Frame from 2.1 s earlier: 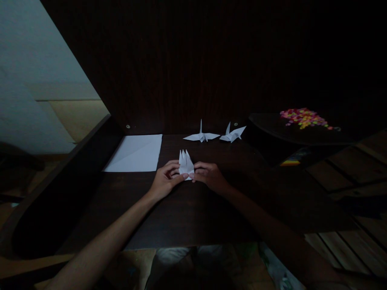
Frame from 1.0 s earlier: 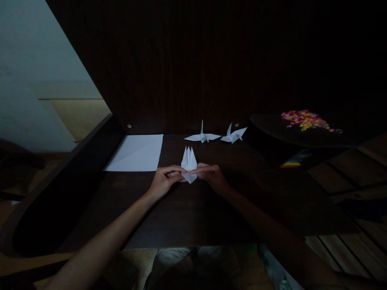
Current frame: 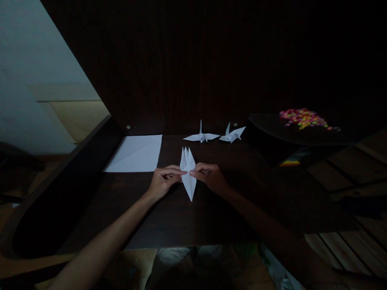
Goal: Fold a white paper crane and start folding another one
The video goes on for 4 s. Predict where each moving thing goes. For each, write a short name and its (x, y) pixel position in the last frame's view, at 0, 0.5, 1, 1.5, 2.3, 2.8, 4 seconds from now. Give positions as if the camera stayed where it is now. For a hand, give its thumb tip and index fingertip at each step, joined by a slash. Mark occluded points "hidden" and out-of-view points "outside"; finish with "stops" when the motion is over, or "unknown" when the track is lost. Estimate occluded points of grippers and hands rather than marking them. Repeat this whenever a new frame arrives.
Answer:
partly folded white paper crane: (189, 173) (189, 172) (189, 173) (190, 178) (190, 181) (190, 186) (188, 185)
left hand: (184, 177)/(186, 175) (189, 177)/(181, 174) (187, 175)/(180, 163) (188, 175)/(182, 170) (187, 176)/(181, 168) (189, 179)/(186, 180) (188, 178)/(186, 181)
right hand: (190, 174)/(194, 177) (189, 175)/(197, 170) (189, 175)/(196, 165) (189, 174)/(191, 171) (190, 176)/(189, 165) (190, 180)/(188, 170) (189, 177)/(192, 178)

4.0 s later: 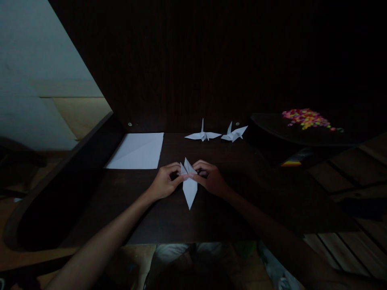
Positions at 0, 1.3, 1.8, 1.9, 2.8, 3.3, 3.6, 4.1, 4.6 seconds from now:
partly folded white paper crane: (189, 183) (189, 183) (190, 186) (190, 186) (190, 189) (190, 190) (189, 192) (187, 194) (189, 191)

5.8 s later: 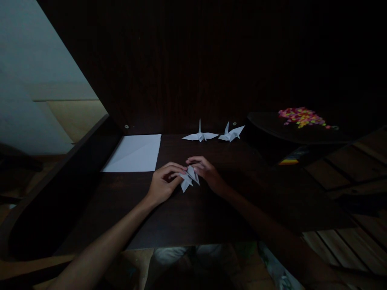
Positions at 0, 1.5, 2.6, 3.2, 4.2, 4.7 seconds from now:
partly folded white paper crane: (189, 178) (186, 168) (191, 165) (188, 173) (188, 172) (190, 176)
left hand: (186, 177)/(185, 175) (188, 179)/(188, 167) (188, 181)/(189, 168) (182, 173)/(184, 171) (186, 178)/(182, 172) (186, 180)/(186, 175)
right hand: (193, 168)/(189, 162) (189, 176)/(188, 169) (196, 167)/(196, 158) (187, 171)/(193, 171) (192, 171)/(190, 163) (196, 174)/(195, 171)

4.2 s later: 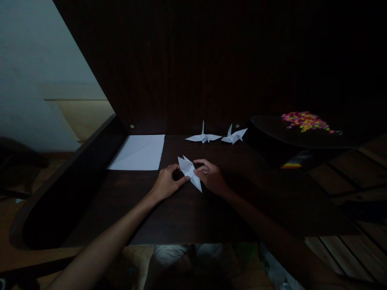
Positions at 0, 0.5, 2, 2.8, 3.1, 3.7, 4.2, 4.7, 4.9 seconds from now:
partly folded white paper crane: (190, 172) (192, 176) (192, 179) (192, 180) (192, 180) (192, 179) stops
left hand: (188, 178)/(185, 172) (189, 180)/(188, 175) (183, 181)/(189, 180) (197, 196)/(192, 182) (198, 196)/(193, 183) (189, 180)/(188, 182) (188, 179)/(182, 167) (194, 178)/(193, 173) (195, 182)/(195, 178)
right hand: (194, 171)/(193, 164) (198, 175)/(197, 172) (202, 183)/(195, 184) (195, 181)/(195, 182) (194, 179)/(194, 181) (196, 180)/(194, 179) (194, 176)/(194, 171) (193, 173)/(195, 171) (195, 171)/(195, 171)

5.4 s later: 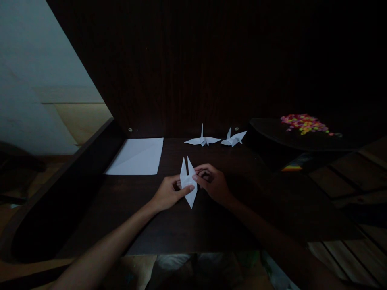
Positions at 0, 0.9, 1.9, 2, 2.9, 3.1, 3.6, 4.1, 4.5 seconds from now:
partly folded white paper crane: (189, 183) (185, 187) (188, 189) (189, 188) (194, 193) (194, 194) (197, 201) (198, 199) (198, 197)
left hand: (194, 188)/(193, 184) (192, 181)/(191, 182) (193, 182)/(190, 179) (193, 182)/(190, 173) (182, 176)/(187, 172) (182, 177)/(186, 173) (183, 185)/(185, 181) (183, 184)/(181, 181) (185, 186)/(181, 184)
right hand: (195, 177)/(195, 172) (193, 179)/(196, 177) (195, 176)/(199, 181) (196, 174)/(200, 181) unknown

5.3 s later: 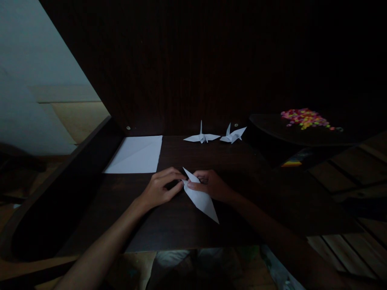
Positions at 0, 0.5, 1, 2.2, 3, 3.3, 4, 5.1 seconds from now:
partly folded white paper crane: (198, 195) (197, 194) (198, 192) (199, 192) (199, 190) (200, 190) (200, 191) (193, 185)
left hand: (183, 183)/(188, 181) (183, 184)/(187, 181) (184, 183)/(185, 181) (188, 183)/(189, 179) (185, 177)/(187, 170) (187, 177)/(188, 175) (185, 175)/(185, 184) (187, 176)/(184, 179)
right hand: (187, 186)/(189, 186) (188, 184)/(189, 186) (189, 181)/(190, 183) (191, 180)/(190, 181) (192, 178)/(193, 181) (192, 178)/(192, 180) (191, 178)/(191, 181) (193, 175)/(197, 179)

